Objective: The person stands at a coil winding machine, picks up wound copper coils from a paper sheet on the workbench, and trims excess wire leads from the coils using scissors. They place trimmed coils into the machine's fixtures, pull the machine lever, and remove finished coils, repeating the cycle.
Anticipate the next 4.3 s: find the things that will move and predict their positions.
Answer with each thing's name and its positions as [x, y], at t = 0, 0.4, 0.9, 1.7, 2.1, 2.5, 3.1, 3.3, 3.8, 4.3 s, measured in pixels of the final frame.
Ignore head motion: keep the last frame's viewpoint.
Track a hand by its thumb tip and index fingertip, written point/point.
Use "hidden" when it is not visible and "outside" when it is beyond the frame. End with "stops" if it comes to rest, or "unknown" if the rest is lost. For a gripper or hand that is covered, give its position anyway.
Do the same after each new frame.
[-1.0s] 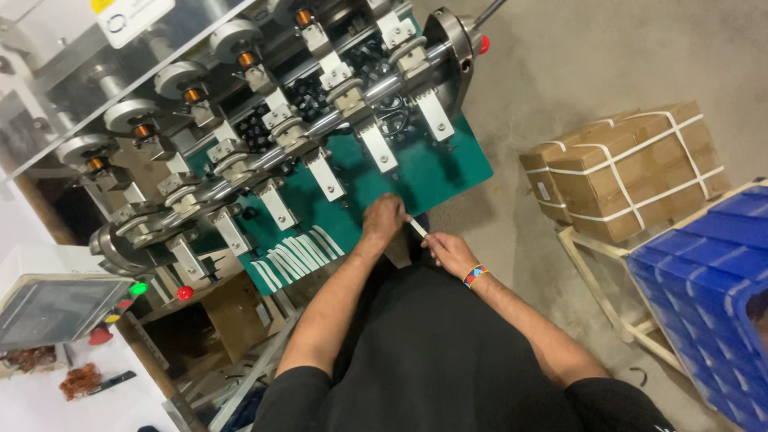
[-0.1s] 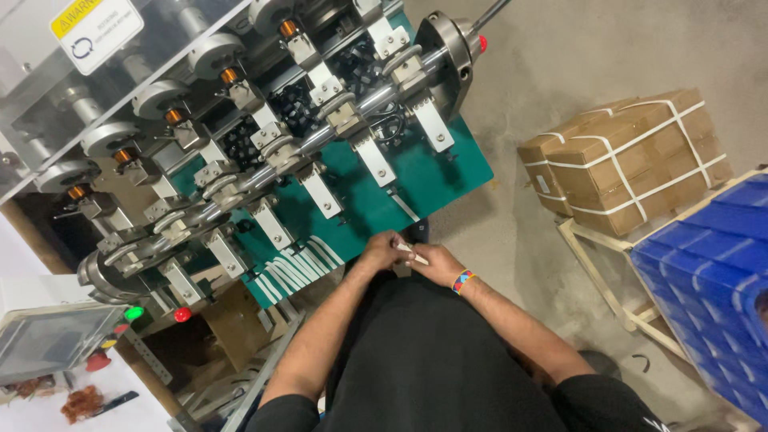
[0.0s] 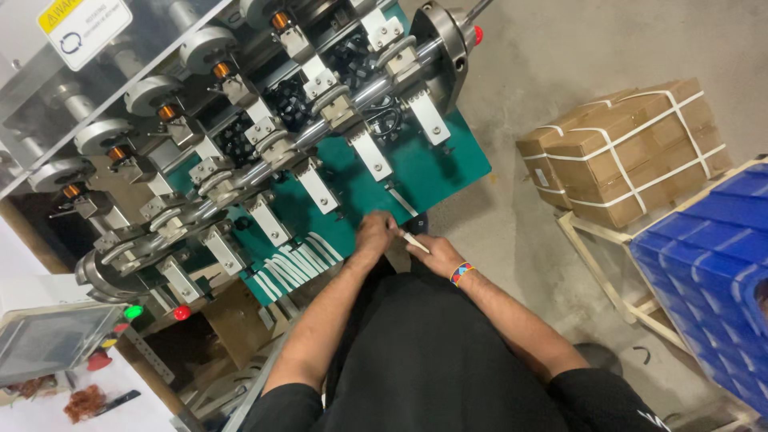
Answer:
masking tape roll: [418, 245] [417, 233] [412, 245] [411, 233] [418, 243] [420, 242] [414, 247] [404, 256] [398, 238] [402, 241]
white tape strip: [406, 236] [396, 206] stops
white tape strip: hidden hidden [399, 229] [388, 210] stops
white tape strip: hidden hidden hidden hidden hidden hidden hidden [397, 246] [381, 214] [379, 214]
left hand: [413, 224]/[400, 217] [398, 191]/[380, 176] [398, 206]/[386, 205] [400, 216]/[398, 198] [391, 211]/[374, 190] [389, 194]/[379, 192] [392, 219]/[373, 201] [404, 233]/[393, 227] [378, 194]/[357, 180] [393, 204]/[357, 189]
right hand: [395, 238]/[396, 238] [392, 219]/[400, 231] [396, 227]/[392, 239] [390, 213]/[392, 223] [399, 226]/[402, 237] [405, 226]/[404, 240] [389, 245]/[395, 231] [381, 251]/[384, 249] [378, 219]/[380, 236] [384, 224]/[389, 241]

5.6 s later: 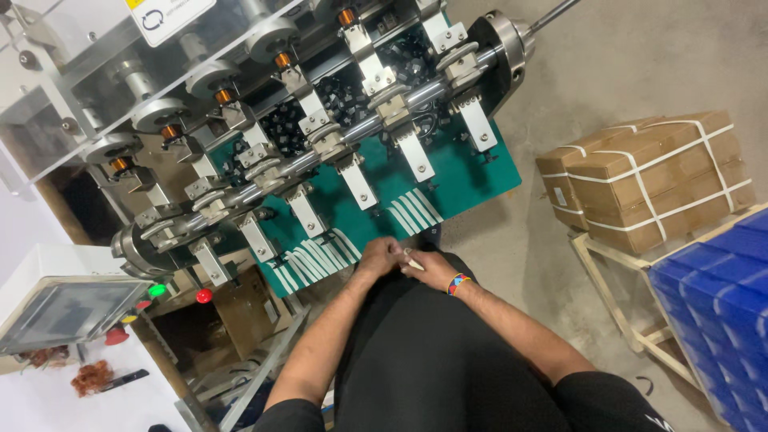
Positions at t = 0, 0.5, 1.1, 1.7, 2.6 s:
masking tape roll: [414, 264] [418, 259] [403, 266] [478, 211] [440, 171]
white tape strip: [404, 254] [394, 225] stops
left hand: [415, 246]/[402, 237] [391, 201]/[380, 193] [376, 202]/[369, 194] [372, 256]/[364, 249] [159, 257]/[193, 251]
right hand: [392, 259]/[393, 252] [392, 240]/[397, 256] [390, 243]/[388, 259] [451, 221]/[455, 214] outside

